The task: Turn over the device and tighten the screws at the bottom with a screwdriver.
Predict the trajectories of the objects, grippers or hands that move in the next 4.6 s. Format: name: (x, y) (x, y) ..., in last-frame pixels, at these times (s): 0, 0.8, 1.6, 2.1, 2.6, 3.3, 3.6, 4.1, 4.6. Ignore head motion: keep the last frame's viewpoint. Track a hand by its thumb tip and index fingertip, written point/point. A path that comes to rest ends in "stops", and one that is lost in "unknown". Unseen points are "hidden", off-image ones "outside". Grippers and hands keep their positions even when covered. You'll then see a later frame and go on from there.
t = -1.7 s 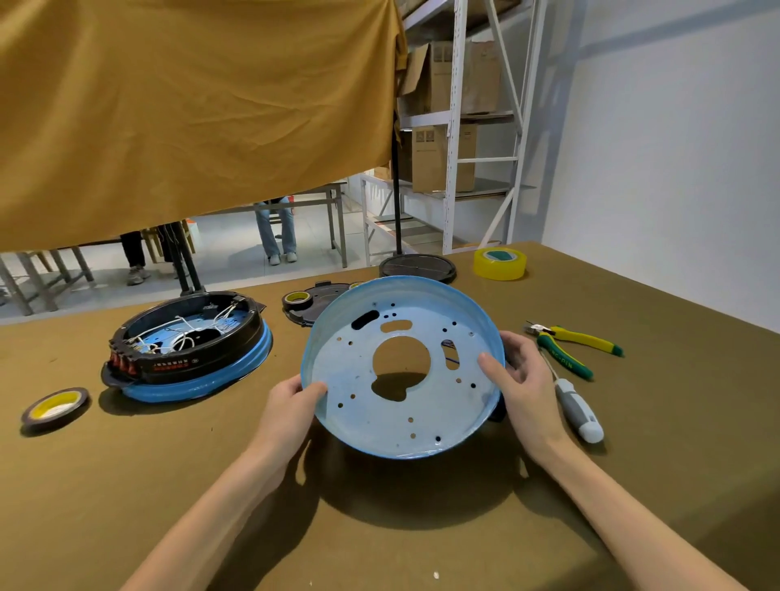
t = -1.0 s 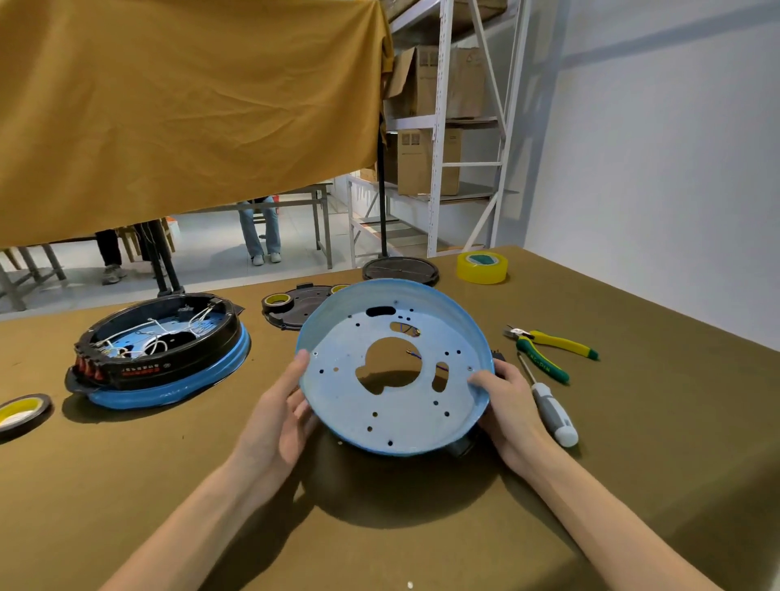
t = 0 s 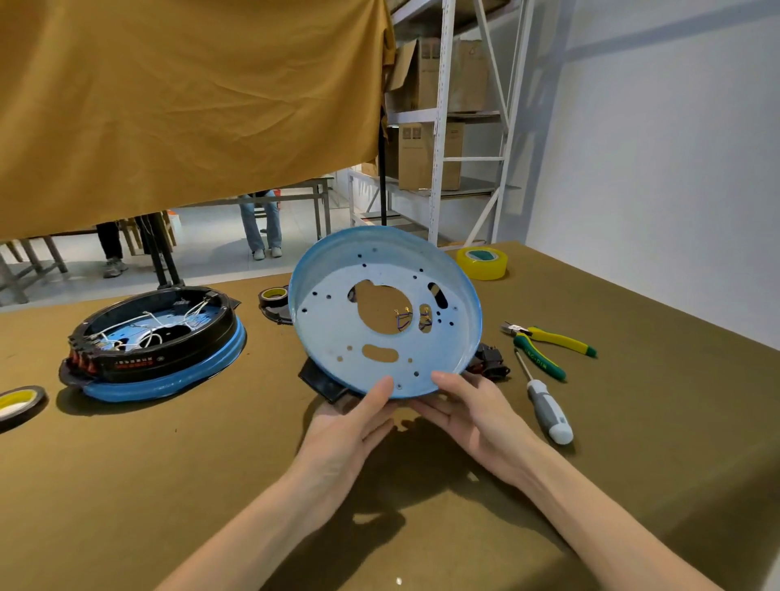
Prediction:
round blue and black appliance housing: (385, 313) (372, 342) (381, 353) (358, 302) (368, 305) (338, 343) (332, 349) (366, 351) (379, 350)
gray and white screwdriver: (539, 392) (533, 386) (386, 371) (479, 268) (494, 291) (347, 310) (351, 331) (454, 333) (378, 337)
left hand: (396, 386)/(385, 371) (349, 381)/(337, 386) (338, 357)/(330, 382) (370, 316)/(340, 275) (384, 313)/(374, 284) (270, 332)/(286, 353) (277, 349)/(275, 371) (314, 361)/(310, 389) (315, 373)/(319, 389)
right hand: (428, 372)/(423, 356) (526, 392)/(542, 379) (376, 406)/(395, 392) (410, 301)/(443, 291) (427, 312)/(459, 306) (315, 363)/(336, 348) (328, 372)/(338, 367) (439, 356)/(447, 367) (396, 346)/(404, 326)

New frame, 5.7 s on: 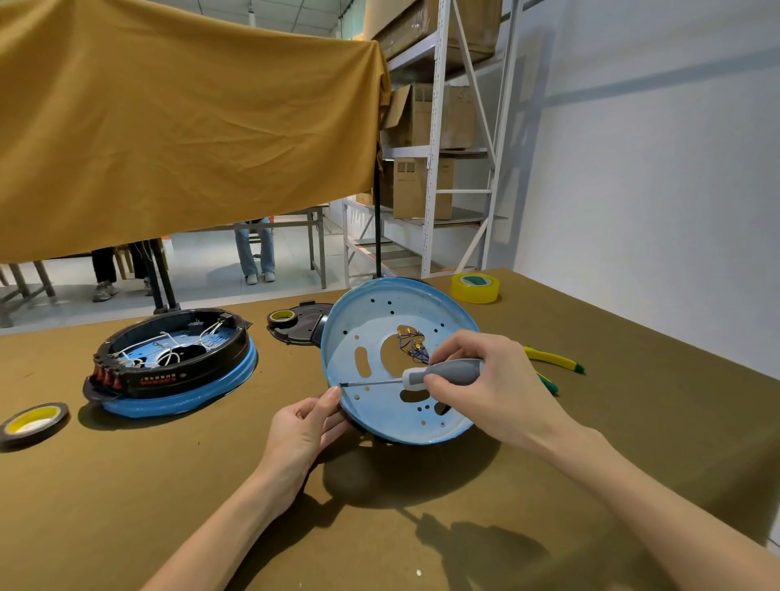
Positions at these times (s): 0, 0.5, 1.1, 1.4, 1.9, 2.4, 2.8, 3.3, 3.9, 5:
round blue and black appliance housing: (401, 361) (402, 363) (400, 364) (395, 364) (396, 363) (396, 363) (394, 363) (397, 367) (399, 384) (402, 386)
gray and white screwdriver: (413, 379) (396, 365) (382, 373) (367, 369) (368, 353) (360, 357) (360, 360) (345, 344) (344, 338) (350, 332)
left hand: (342, 390)/(342, 394) (346, 397)/(339, 397) (346, 404)/(335, 402) (341, 401)/(341, 407) (339, 401)/(336, 406) (341, 402)/(337, 407) (338, 399)/(335, 403) (338, 400)/(338, 408) (344, 401)/(333, 426) (343, 400)/(337, 426)
right hand: (426, 379)/(431, 367) (381, 340)/(415, 355) (361, 337)/(403, 328) (350, 373)/(363, 341) (340, 328)/(374, 303) (336, 324)/(370, 313) (333, 332)/(367, 319) (338, 333)/(333, 297) (308, 299)/(342, 281) (315, 290)/(345, 269)

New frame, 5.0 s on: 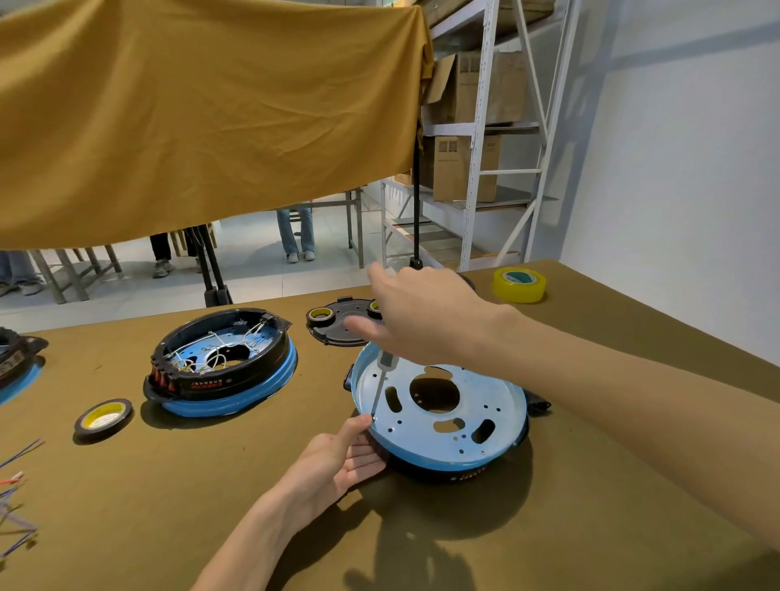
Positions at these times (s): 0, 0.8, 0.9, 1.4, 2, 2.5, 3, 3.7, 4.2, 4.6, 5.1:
gray and white screwdriver: (386, 362) (372, 357) (373, 356) (376, 356) (375, 352) (372, 356) (381, 358) (375, 360) (376, 361) (379, 361) (383, 361)
left hand: (378, 418)/(373, 440) (378, 415)/(373, 440) (378, 416)/(373, 441) (381, 417)/(374, 443) (378, 420)/(381, 450) stops
right hand: (352, 317)/(382, 294) (341, 335)/(366, 307) (335, 322)/(366, 306) (358, 336)/(354, 313) (357, 325)/(354, 303) (365, 341)/(347, 326) (353, 337)/(372, 316) (364, 350)/(346, 326) (375, 354)/(346, 331) (374, 353)/(345, 327) (349, 347)/(369, 320)

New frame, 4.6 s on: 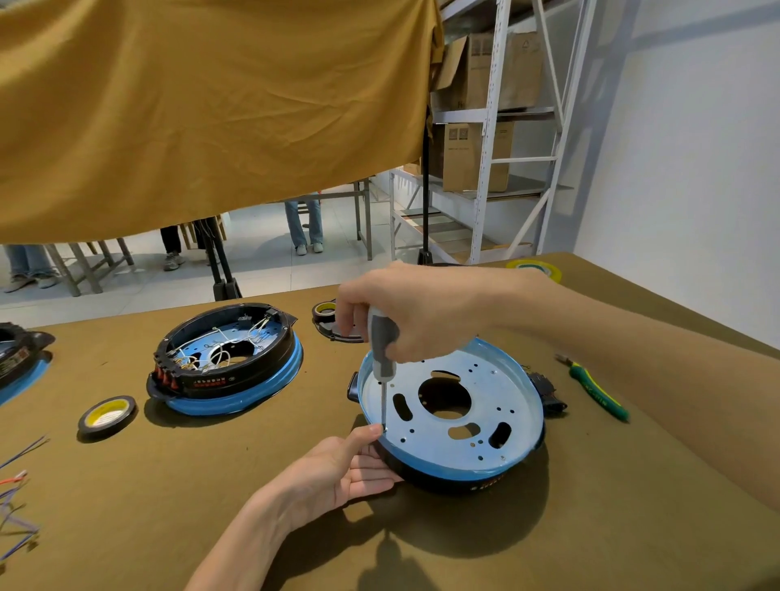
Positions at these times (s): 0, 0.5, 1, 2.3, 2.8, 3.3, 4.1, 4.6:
round blue and black appliance housing: (451, 411) (450, 409) (450, 410) (450, 409) (433, 399) (430, 398) (436, 400) (440, 401)
gray and white screwdriver: (383, 368) (388, 368) (384, 366) (430, 343) (573, 380) (595, 421) (588, 421) (588, 421)
left hand: (389, 432)/(390, 455) (389, 432)/(388, 456) (391, 434)/(390, 456) (389, 429)/(387, 452) (378, 418)/(372, 443) (378, 419)/(371, 442) (383, 420)/(381, 445) (384, 428)/(386, 450)
right hand: (379, 355)/(348, 327) (353, 349)/(374, 319) (345, 333)/(386, 318) (426, 329)/(439, 326) (573, 382)/(572, 380) (581, 426)/(599, 405) (373, 409)/(375, 406) (374, 414)/(370, 412)

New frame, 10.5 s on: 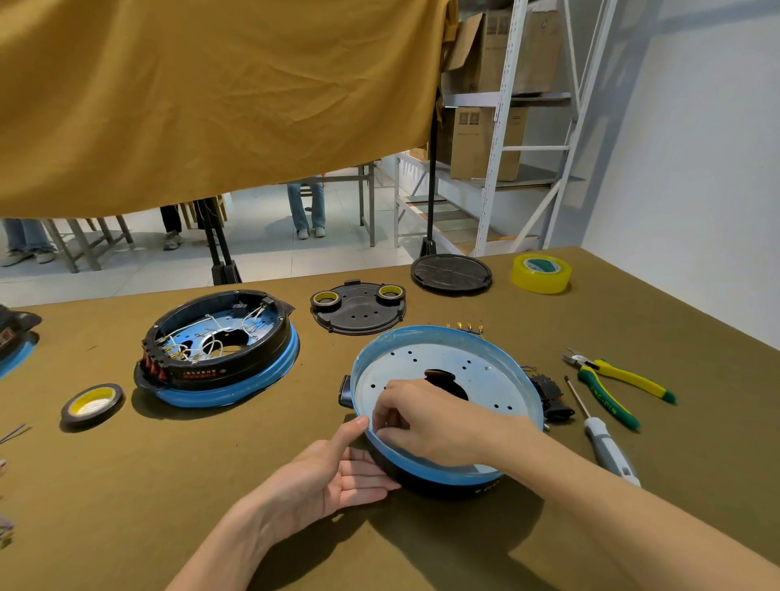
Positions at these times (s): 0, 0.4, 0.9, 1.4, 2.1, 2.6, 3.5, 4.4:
right hand: (375, 425)/(372, 423) (379, 427)/(367, 422) (372, 427)/(373, 422) (380, 428)/(380, 430) (379, 431)/(376, 424) (391, 429)/(385, 428) (384, 426)/(389, 431) (389, 406)/(393, 415)

